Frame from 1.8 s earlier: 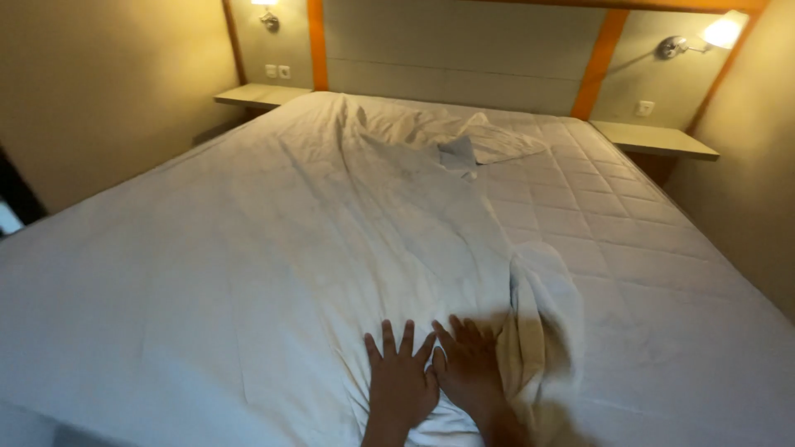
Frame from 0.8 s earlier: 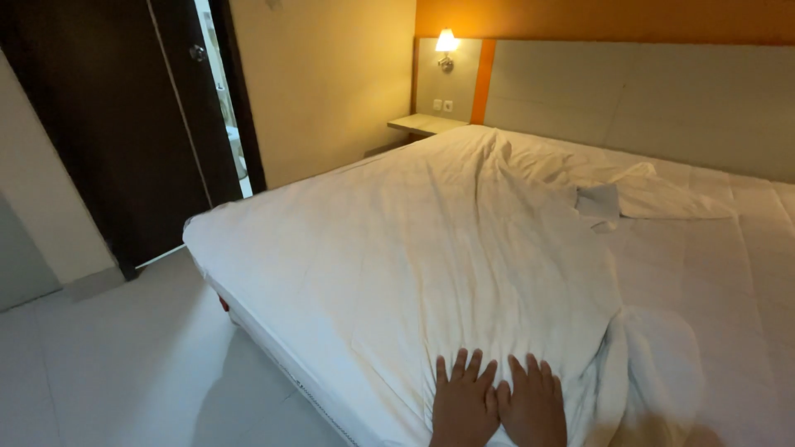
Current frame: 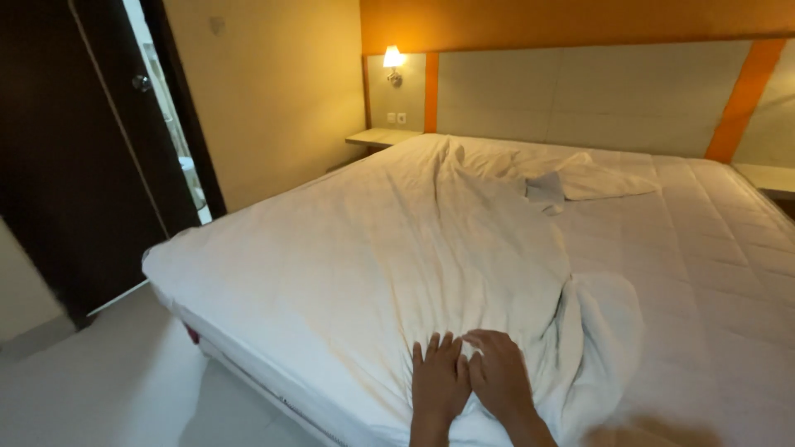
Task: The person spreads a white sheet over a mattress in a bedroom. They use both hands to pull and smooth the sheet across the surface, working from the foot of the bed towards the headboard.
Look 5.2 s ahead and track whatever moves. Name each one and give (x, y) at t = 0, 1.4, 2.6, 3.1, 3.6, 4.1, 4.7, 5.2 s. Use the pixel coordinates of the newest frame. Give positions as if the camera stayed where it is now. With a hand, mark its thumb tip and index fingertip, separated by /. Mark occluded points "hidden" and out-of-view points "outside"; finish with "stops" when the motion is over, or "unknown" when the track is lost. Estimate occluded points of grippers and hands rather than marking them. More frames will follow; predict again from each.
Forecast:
white bed sheet: (397, 267) (401, 269) (413, 255) (409, 258) (412, 254) (416, 253) (419, 258) (411, 255)
left hand: (462, 358)/(457, 338) outside/(554, 407) (641, 440)/(603, 376) outside/(633, 402) outside/(647, 422) (676, 446)/(646, 380) (651, 407)/(639, 387) outside/(638, 382)
right hand: (477, 356)/(470, 337) (564, 393)/(562, 362) (613, 377)/(617, 338) (633, 413)/(634, 399) (646, 421)/(647, 388) (660, 384)/(657, 353) (666, 398)/(651, 363) (655, 407)/(646, 379)

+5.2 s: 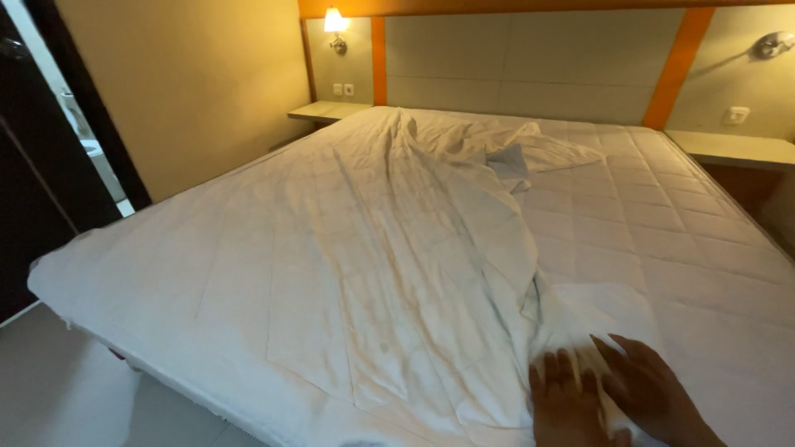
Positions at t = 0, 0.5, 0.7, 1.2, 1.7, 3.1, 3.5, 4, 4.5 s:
white bed sheet: (354, 248) (344, 250) (345, 249) (360, 245) (359, 237) (367, 259) (380, 255) (376, 255) (389, 255)
left hand: (627, 430)/(588, 365) (607, 425)/(595, 389) (612, 438)/(605, 398) outside/(604, 375) (642, 445)/(606, 370) outside/(658, 419) outside/(665, 421) outside/(693, 443) outside
right hand: (604, 388)/(595, 360) (603, 389)/(592, 355) (612, 393)/(604, 353) (637, 385)/(631, 345) (630, 395)/(616, 352) (677, 439)/(678, 395) outside/(677, 404) outside/(687, 427) outside/(708, 443)

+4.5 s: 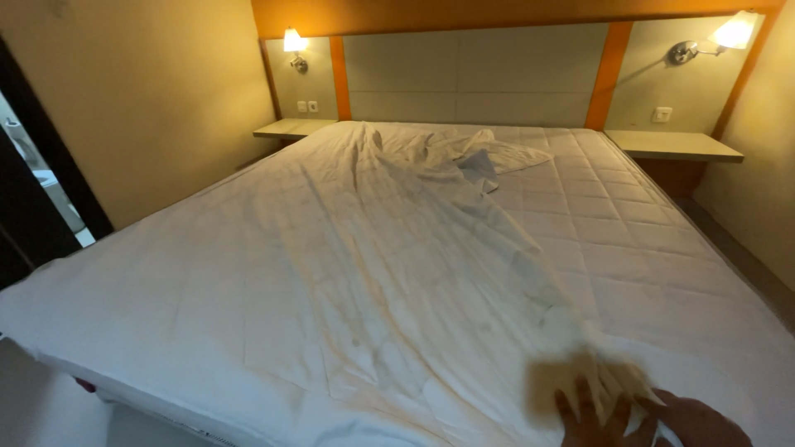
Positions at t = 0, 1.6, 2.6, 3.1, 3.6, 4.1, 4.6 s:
white bed sheet: (354, 261) (352, 259) (366, 260) (341, 265) (348, 256) (343, 278) (344, 269)
left hand: (649, 433)/(638, 399) (610, 410)/(591, 376) (454, 397)/(432, 366) (444, 395)/(437, 373) (463, 405)/(448, 384) (458, 415)/(439, 379) (457, 414)/(438, 380)
right hand: (651, 435)/(640, 397) (616, 406)/(622, 374) (471, 381)/(469, 352) unknown

